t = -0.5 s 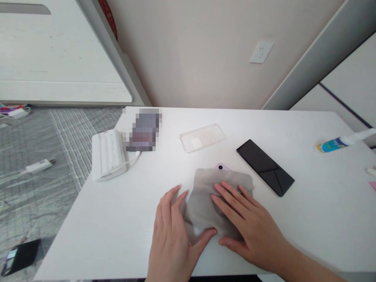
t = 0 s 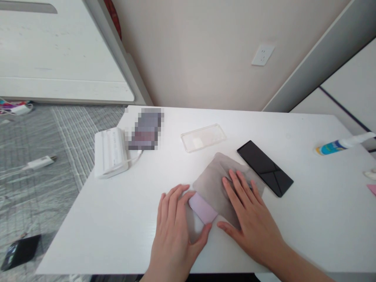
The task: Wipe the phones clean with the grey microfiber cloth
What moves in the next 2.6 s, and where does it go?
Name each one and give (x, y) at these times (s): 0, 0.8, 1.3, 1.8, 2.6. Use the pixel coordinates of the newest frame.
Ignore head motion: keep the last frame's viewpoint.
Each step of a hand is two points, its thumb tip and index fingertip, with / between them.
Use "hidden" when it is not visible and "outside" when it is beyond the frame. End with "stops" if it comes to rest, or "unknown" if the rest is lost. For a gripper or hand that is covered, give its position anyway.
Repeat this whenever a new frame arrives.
grey microfiber cloth: (224, 186) (220, 192) (205, 210) (218, 194) (203, 219)
light purple phone: (209, 204) (195, 215) (200, 217) (205, 218) hidden
left hand: (199, 217)/(199, 200) (196, 216)/(197, 199) (193, 227)/(206, 216) (196, 222)/(207, 214) (198, 225)/(207, 218)
right hand: (216, 221)/(224, 180) (215, 228)/(221, 187) (203, 251)/(201, 198) (202, 239)/(207, 191) (206, 280)/(196, 206)

